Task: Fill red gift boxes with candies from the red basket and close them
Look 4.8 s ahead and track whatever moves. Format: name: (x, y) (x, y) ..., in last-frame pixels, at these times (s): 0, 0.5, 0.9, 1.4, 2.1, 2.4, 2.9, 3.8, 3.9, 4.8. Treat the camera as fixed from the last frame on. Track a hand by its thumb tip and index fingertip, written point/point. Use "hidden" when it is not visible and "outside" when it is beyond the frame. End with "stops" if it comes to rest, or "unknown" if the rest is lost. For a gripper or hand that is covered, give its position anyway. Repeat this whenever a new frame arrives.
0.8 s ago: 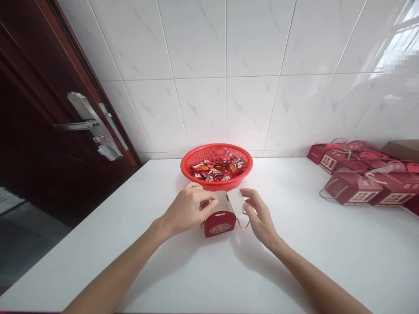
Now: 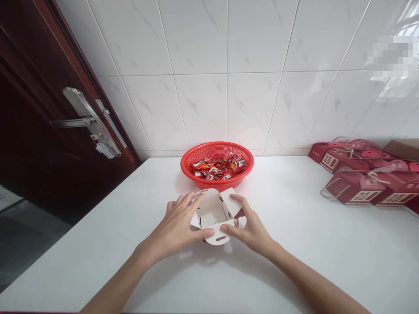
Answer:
left hand: (214, 228)/(208, 192) (213, 225)/(208, 186) (211, 221)/(206, 193) (215, 168)/(215, 167) (223, 183)/(229, 173) (224, 175)/(225, 169) (222, 157)/(218, 156) unknown
right hand: (222, 225)/(229, 199) (221, 223)/(229, 197) (224, 222)/(230, 198) (244, 203)/(239, 191) (238, 203)/(235, 198) (237, 205)/(234, 199) (238, 206)/(233, 201) (235, 208)/(232, 203) (235, 208)/(232, 203) (234, 209)/(230, 208)

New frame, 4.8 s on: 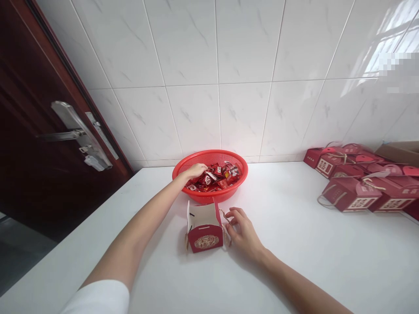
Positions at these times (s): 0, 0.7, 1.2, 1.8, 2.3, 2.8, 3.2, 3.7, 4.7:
dark red candy packet: (210, 177) (208, 172) (247, 210) (244, 213) (259, 206) (256, 205) (254, 208) (258, 206) (253, 208)
large white and red snack packet: hidden hidden hidden (212, 173) (243, 199) (243, 197) (240, 196) (241, 203) (238, 207)
left hand: (211, 170)/(208, 171) (212, 178)/(213, 172) (242, 201)/(245, 199) (215, 166)/(214, 164) (239, 192)/(244, 185) (244, 194)/(239, 198) (246, 198)/(240, 199) (217, 168)/(215, 171) (216, 175)/(203, 179)
right hand: (228, 222)/(223, 221) (227, 223)/(224, 220) (238, 206)/(234, 204) (233, 207)/(234, 211) (242, 200)/(240, 205) (241, 202)/(242, 207) (238, 205)/(240, 209) (242, 203)/(243, 210) (238, 206)/(239, 208)

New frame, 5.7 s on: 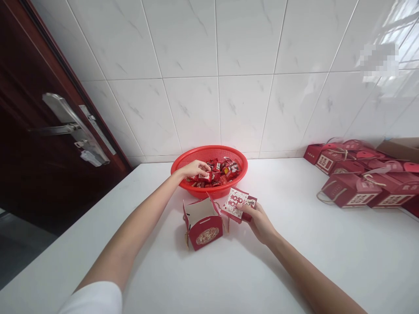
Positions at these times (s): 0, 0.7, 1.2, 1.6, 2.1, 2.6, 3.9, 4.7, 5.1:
large white and red snack packet: (235, 203) (235, 203) (235, 203) (235, 202) (236, 202) (238, 200) (244, 196) stops
small red candy with white label: (204, 177) (205, 180) (207, 178) (204, 177) (202, 181) (222, 173) (236, 201) stops
left hand: (210, 178)/(210, 173) (210, 176)/(209, 174) (211, 173)/(209, 172) (210, 173)/(207, 163) (207, 179)/(207, 173) (220, 167)/(223, 164) (208, 177)/(203, 180) (207, 174)/(207, 173) (205, 171)/(206, 164)

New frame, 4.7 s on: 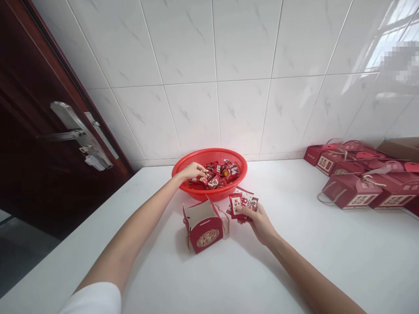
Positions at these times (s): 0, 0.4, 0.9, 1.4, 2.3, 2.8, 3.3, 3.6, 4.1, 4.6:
dark red candy packet: (253, 205) (252, 206) (254, 204) (252, 206) (255, 208) (261, 206) (257, 209) (255, 210) (250, 212) (245, 219)
large white and red snack packet: (245, 199) (245, 199) (246, 198) (243, 199) (244, 201) (251, 200) (246, 205) (242, 207) (208, 186) (193, 221)
small red candy with white label: (236, 204) (236, 205) (237, 203) (231, 212) (231, 214) (225, 200) hidden hidden hidden hidden
small red wrapped candy: (204, 179) (199, 175) (222, 180) (236, 200) hidden hidden hidden hidden hidden hidden
left hand: (207, 177)/(207, 175) (205, 174)/(206, 166) (217, 177)/(221, 180) (231, 203)/(232, 202) (214, 205)/(217, 205) (223, 200)/(222, 198) (201, 204)/(208, 205) (231, 208)/(230, 204) (206, 185)/(204, 189) (192, 210)/(187, 210)

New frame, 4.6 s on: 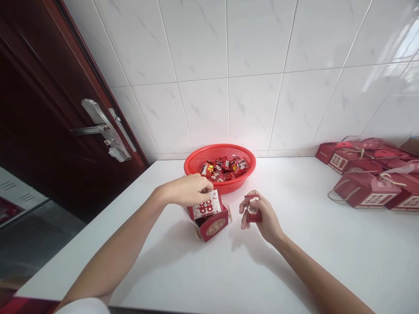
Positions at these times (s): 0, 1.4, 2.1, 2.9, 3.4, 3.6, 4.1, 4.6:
red gift box with rope handles: (211, 221) (214, 219) (212, 218) (213, 219) (213, 213) (214, 214) (214, 212) (212, 211)
large white and red snack packet: (206, 206) (179, 239) (205, 201) (212, 210) (212, 207) (212, 207) hidden hidden
left hand: (204, 198)/(200, 196) (189, 221)/(180, 230) (204, 192)/(198, 194) (210, 206)/(209, 213) (214, 205)/(218, 199) (214, 211)/(218, 187) (220, 218)/(221, 187) (209, 201)/(206, 182)
right hand: (249, 203)/(249, 203) (214, 201)/(207, 200) (214, 231)/(208, 179) (213, 234)/(205, 179) (223, 201)/(220, 193) (222, 206)/(217, 205) (223, 217)/(222, 214) (226, 201)/(220, 193)

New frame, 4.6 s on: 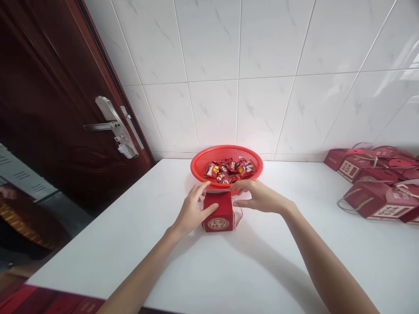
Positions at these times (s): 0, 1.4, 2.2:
red gift box with rope handles: (218, 213) (224, 220) (231, 225)
left hand: (216, 202)/(213, 183) (202, 201)/(203, 197) (236, 182)/(251, 166)
right hand: (234, 203)/(227, 194) (220, 207)/(224, 208) (228, 197)/(228, 178)

